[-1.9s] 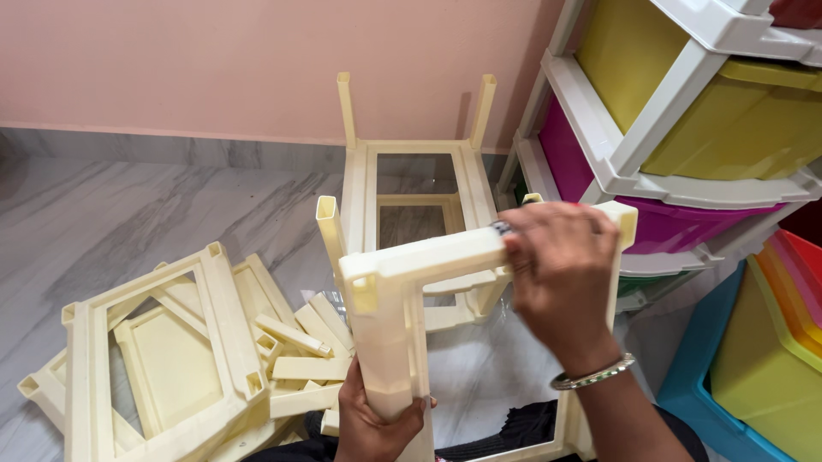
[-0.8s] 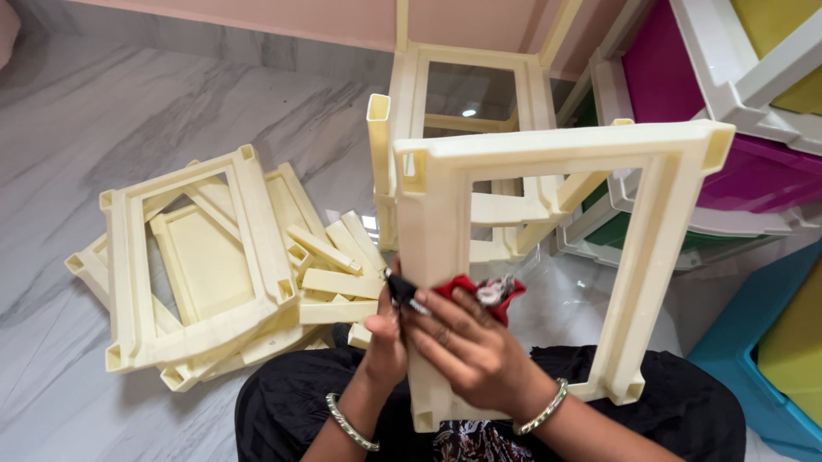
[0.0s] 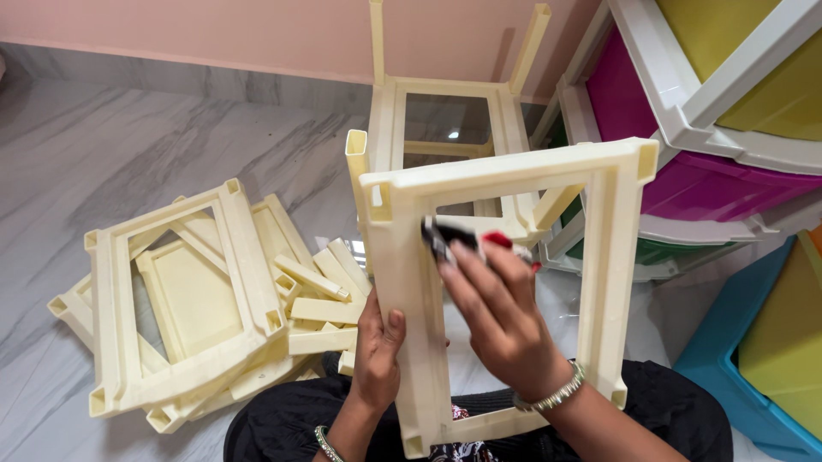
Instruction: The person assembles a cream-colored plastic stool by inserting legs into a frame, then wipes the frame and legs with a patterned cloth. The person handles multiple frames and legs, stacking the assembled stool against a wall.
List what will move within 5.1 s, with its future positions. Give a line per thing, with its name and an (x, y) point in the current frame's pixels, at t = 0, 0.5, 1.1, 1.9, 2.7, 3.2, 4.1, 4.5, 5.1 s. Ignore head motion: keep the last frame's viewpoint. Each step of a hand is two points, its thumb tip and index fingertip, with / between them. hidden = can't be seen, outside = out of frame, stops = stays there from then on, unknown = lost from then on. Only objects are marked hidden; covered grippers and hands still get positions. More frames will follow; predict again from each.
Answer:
cream plastic frame: (507, 302) (506, 307) (510, 304) (501, 298) (501, 295) (503, 293) (496, 281) (497, 283) (505, 287)
red, black and white patterned cloth: (473, 243) (508, 199) (534, 234) (472, 384) outside (478, 436) (489, 414) (543, 457) (553, 387)
left hand: (399, 312)/(410, 276) (441, 338)/(417, 285) (448, 339)/(418, 283) (409, 306)/(406, 279) (407, 303)/(403, 274) (411, 302)/(407, 278) (409, 297)/(401, 274) (409, 297)/(405, 278) (415, 324)/(410, 289)
right hand: (459, 293)/(444, 269) (510, 238)/(499, 204) (543, 234)/(536, 198) (449, 415)/(446, 406) (513, 459)/(502, 418) outside/(460, 436) (493, 453)/(483, 425) (561, 424)/(560, 405) (581, 343)/(588, 330)

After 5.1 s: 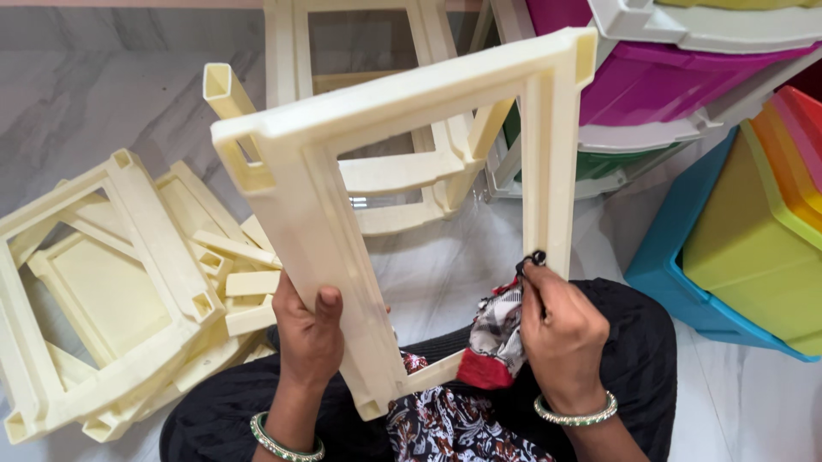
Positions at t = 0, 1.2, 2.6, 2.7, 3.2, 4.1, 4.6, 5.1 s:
cream plastic frame: (434, 235) (458, 250) (438, 239) (437, 237) (442, 240) (437, 238) (458, 241) (358, 190)
red, black and white patterned cloth: (498, 331) (411, 210) (487, 406) (491, 402) (607, 168) (530, 328) (621, 159) (543, 300)
left hand: (330, 293)/(333, 252) (383, 324)/(355, 262) (316, 276)/(325, 240) (322, 277)/(326, 244) (379, 291)/(343, 256) (369, 298)/(343, 265) (379, 307)/(355, 278) (312, 310)/(286, 281)
right hand: (525, 282)/(530, 267) (424, 185)/(423, 169) (506, 368)/(486, 330) (509, 363)/(487, 328) (692, 166)/(685, 139) (535, 300)/(579, 254) (580, 161)/(691, 112) (568, 271)/(600, 238)

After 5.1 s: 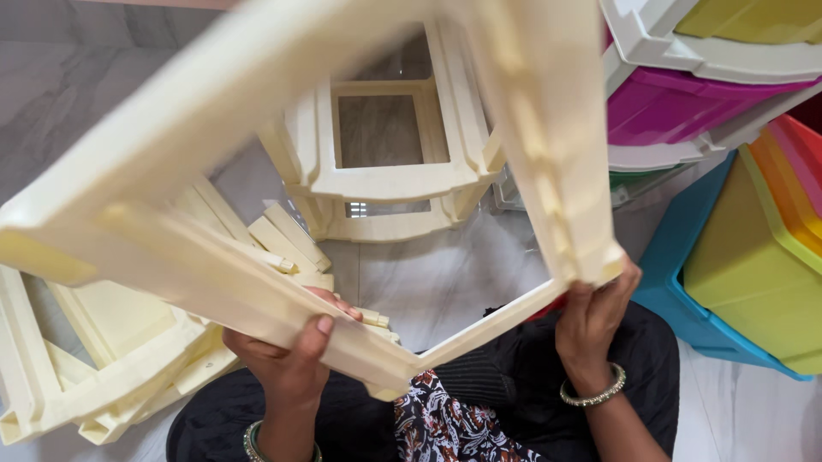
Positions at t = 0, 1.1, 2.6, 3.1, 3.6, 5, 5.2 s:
cream plastic frame: (372, 193) (320, 178) (440, 325) (385, 301) (392, 296) (385, 297) (392, 299)
red, black and white patterned cloth: (550, 308) (489, 315) (608, 365) (533, 330) (245, 261) (336, 261) (363, 229)
left hand: (325, 312)/(300, 282) (296, 316)/(219, 276) (238, 313)/(276, 243) (280, 343)/(231, 232) (285, 370)/(243, 237) (296, 386)/(256, 246) (304, 392)/(268, 244)
right hand: (576, 281)/(608, 249) (509, 306)/(501, 283) (598, 367)/(600, 355) (521, 343)/(536, 306) (285, 272)/(246, 243) (358, 281)/(319, 219) (377, 257)/(344, 199)

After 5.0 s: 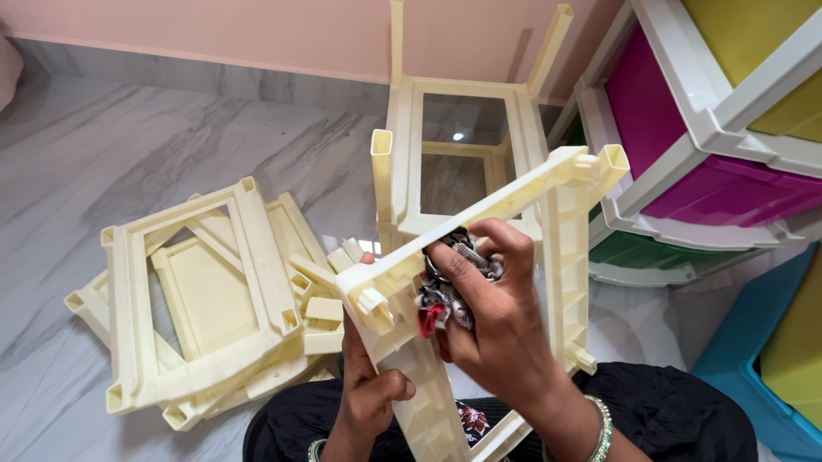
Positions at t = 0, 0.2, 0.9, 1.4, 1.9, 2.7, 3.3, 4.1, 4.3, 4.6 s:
cream plastic frame: (478, 321) (483, 323) (492, 327) (492, 327) (490, 331) (490, 326) (499, 328) (481, 325) stops
red, black and white patterned cloth: (450, 282) (473, 259) (514, 256) (503, 256) (569, 239) (556, 226) (585, 202) (543, 240) (527, 264) (438, 314)
left hand: (398, 387)/(372, 264) (403, 393)/(380, 264) (408, 383)/(380, 256) (408, 391)/(382, 259) (406, 388)/(377, 256) (411, 386)/(389, 259) (410, 406)/(388, 259) (401, 377)/(383, 259) (402, 386)/(378, 256) (392, 385)/(373, 259)
right hand: (462, 302)/(444, 246) (479, 284)/(462, 232) (519, 275)/(516, 225) (522, 269)/(497, 219) (572, 257)/(574, 202) (583, 241)/(570, 191) (586, 218)/(579, 175) (550, 256)/(556, 198) (534, 278)/(537, 217) (463, 339)/(433, 273)

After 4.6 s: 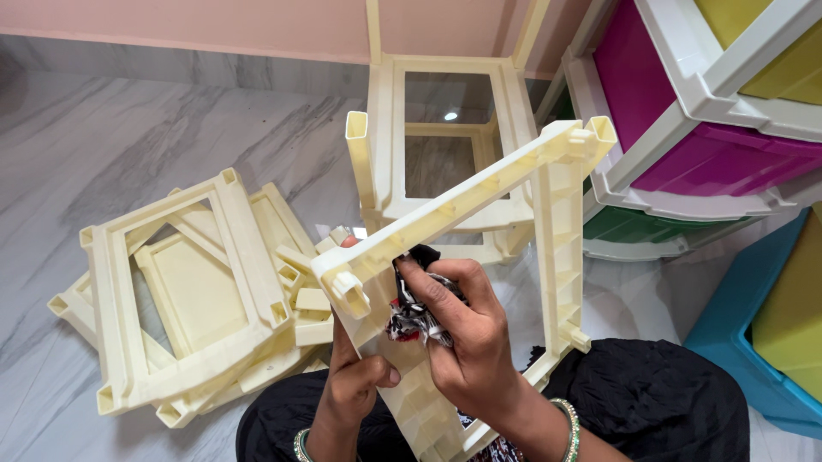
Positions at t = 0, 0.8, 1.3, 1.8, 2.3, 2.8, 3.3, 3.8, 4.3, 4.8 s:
cream plastic frame: (469, 305) (451, 304) (459, 291) (456, 289) (450, 294) (450, 284) (454, 284) (449, 287) (456, 289) (456, 297)
red, black and white patterned cloth: (417, 298) (463, 437) (521, 400) (589, 295) (507, 234) (533, 355) (498, 400) (595, 249) (549, 203) (596, 230)
left hand: (373, 371)/(352, 246) (371, 363)/(337, 236) (374, 358)/(374, 257) (375, 362)/(352, 246) (377, 363)/(366, 252) (376, 361)/(375, 260) (371, 356)/(370, 256) (367, 359)/(351, 248) (375, 370)/(335, 241) (372, 362)/(330, 238)
right hand: (444, 321)/(410, 256) outside/(447, 414) (534, 418)/(505, 396) (597, 306)/(590, 261) (527, 270)/(515, 211) (547, 373)/(541, 327) (520, 406)/(516, 393) (602, 266)/(601, 227) (555, 220)/(542, 184) (604, 234)/(588, 204)

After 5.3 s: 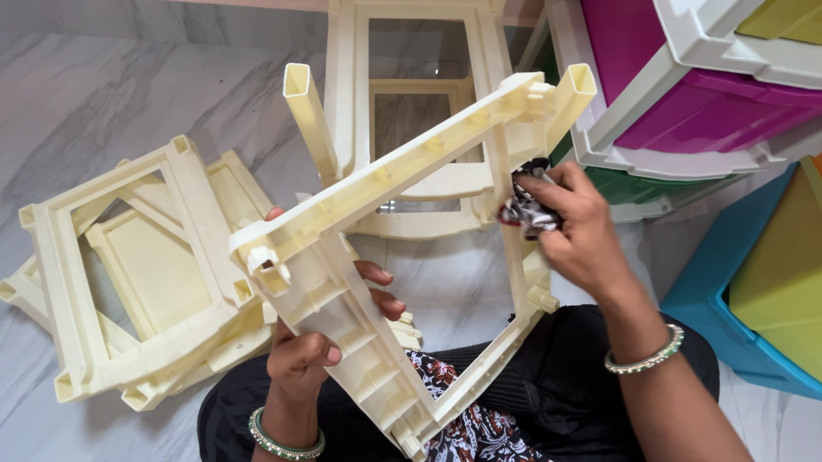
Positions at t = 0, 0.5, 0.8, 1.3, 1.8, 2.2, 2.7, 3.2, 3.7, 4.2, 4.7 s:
cream plastic frame: (421, 267) (424, 268) (427, 264) (430, 266) (418, 261) (417, 263) (417, 265) (411, 261) (412, 262) (404, 277) (397, 280)
red, black and white patterned cloth: (529, 199) (547, 229) (580, 240) (544, 241) (580, 267) (538, 272) (536, 280) (544, 300) (522, 314) (484, 307) (315, 284)
left hand: (331, 350)/(285, 211) (331, 348)/(285, 212) (332, 348)/(284, 212) (335, 350)/(288, 213) (326, 345)/(287, 213) (323, 344)/(304, 217) (322, 346)/(312, 221) (320, 340)/(295, 217) (321, 342)/(330, 237) (320, 322)/(280, 211) (284, 318)/(281, 224)
right hand: (546, 217)/(521, 172) (575, 233)/(539, 199) (596, 239)/(580, 206) (560, 261)/(535, 226) (590, 277)/(564, 249) (551, 291)/(533, 256) (551, 294)/(536, 268) (568, 316)/(545, 284) (533, 322)/(523, 300) (499, 326)/(483, 278) (333, 309)/(300, 254)

